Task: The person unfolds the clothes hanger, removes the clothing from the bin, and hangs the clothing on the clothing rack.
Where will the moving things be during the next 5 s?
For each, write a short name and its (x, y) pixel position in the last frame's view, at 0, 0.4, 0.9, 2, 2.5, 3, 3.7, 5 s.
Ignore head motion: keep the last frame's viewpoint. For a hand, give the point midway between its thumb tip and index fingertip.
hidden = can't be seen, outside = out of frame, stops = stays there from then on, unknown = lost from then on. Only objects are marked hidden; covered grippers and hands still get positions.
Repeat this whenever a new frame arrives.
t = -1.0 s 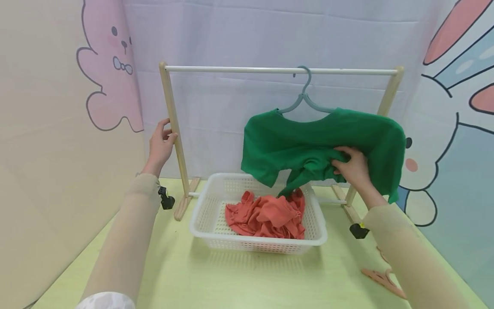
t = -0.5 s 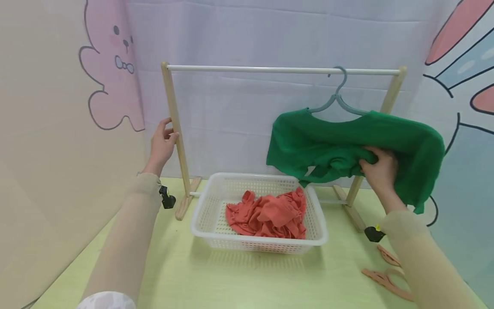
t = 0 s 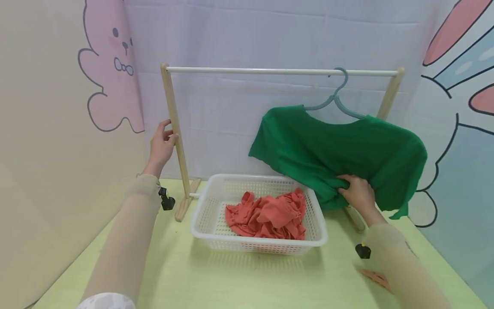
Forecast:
green shirt: (340, 156) (337, 153) (326, 154) (331, 157) stops
peach folding hanger: (379, 279) (379, 279) (379, 279) (379, 279) (379, 279) (379, 279) (379, 279) (389, 274)
right hand: (337, 181) (332, 167) (317, 178) (329, 182) (329, 182) (328, 192) (343, 215) (384, 258)

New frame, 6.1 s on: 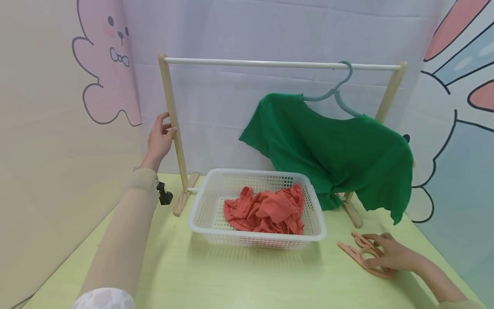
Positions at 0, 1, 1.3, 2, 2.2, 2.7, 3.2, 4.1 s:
peach folding hanger: (370, 258) (355, 251) (355, 246) (355, 230) (353, 223) (348, 197) (324, 175) (279, 177)
right hand: (362, 248) (357, 238) (356, 228) (360, 212) (359, 205) (356, 178) (338, 158) (293, 159)

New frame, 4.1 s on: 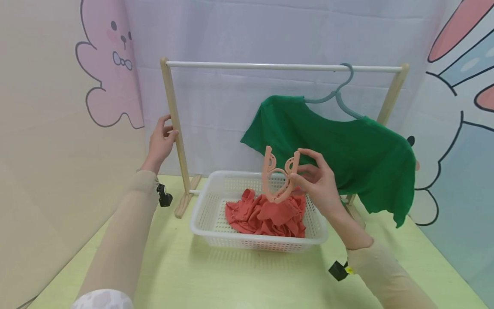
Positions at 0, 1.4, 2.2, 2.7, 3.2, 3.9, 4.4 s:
peach folding hanger: (279, 181) (275, 185) (271, 199) (273, 196) (271, 194) (270, 192) (270, 184)
left hand: (173, 122) (235, 143) (260, 174) (260, 171) (257, 169) (250, 164) (234, 149)
right hand: (294, 162) (290, 167) (286, 176) (291, 171) (293, 176) (306, 183) (314, 187)

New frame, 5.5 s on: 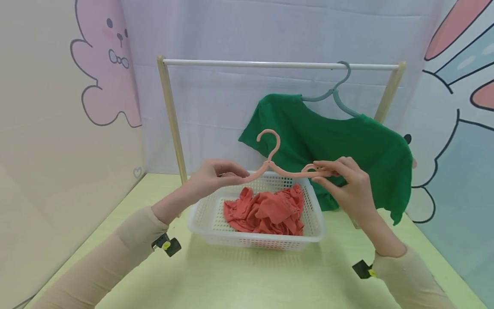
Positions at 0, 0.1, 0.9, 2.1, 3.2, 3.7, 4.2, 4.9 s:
peach folding hanger: (269, 164) (269, 163) (264, 160) (269, 172) (263, 170) (262, 172) (257, 164) (247, 153)
left hand: (244, 178) (247, 178) (248, 176) (250, 185) (244, 182) (243, 184) (238, 177) (231, 169)
right hand: (315, 174) (313, 173) (304, 178) (301, 184) (323, 166) (323, 166) (333, 168) (337, 179)

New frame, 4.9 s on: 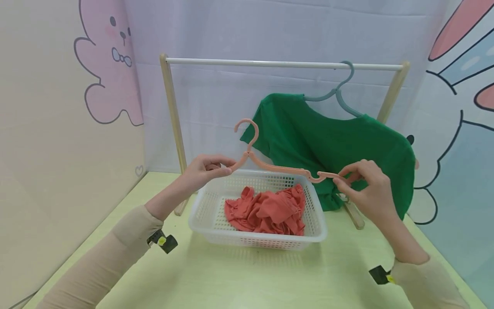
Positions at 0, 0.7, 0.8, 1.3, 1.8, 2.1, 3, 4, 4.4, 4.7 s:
peach folding hanger: (249, 153) (262, 160) (266, 162) (269, 165) (270, 167) (270, 167) (280, 166) (283, 166) (281, 168) (278, 171)
left hand: (232, 168) (244, 174) (247, 176) (244, 179) (237, 179) (237, 178) (222, 164) (212, 160) (214, 168) (214, 177)
right hand: (339, 179) (318, 187) (314, 189) (315, 192) (317, 193) (317, 193) (326, 195) stops

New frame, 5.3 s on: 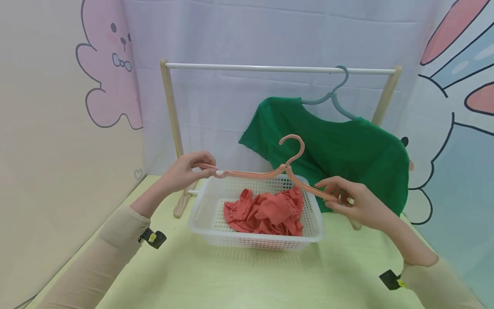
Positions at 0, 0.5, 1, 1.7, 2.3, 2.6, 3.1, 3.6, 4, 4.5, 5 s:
peach folding hanger: (286, 167) (287, 160) (297, 155) (313, 142) (316, 142) (319, 142) (322, 144) (321, 145) stops
coral red garment: (266, 213) (266, 213) (266, 213) (266, 213) (266, 214) (263, 209) (257, 205) (259, 208) (260, 208) (253, 206) (254, 209)
left hand: (214, 171) (216, 167) (215, 168) (265, 196) (265, 198) (235, 175) (209, 172) (246, 197) (246, 207) (211, 170) (230, 203)
right hand: (322, 196) (324, 195) (332, 192) (345, 182) (347, 182) (350, 182) (352, 184) (350, 185) stops

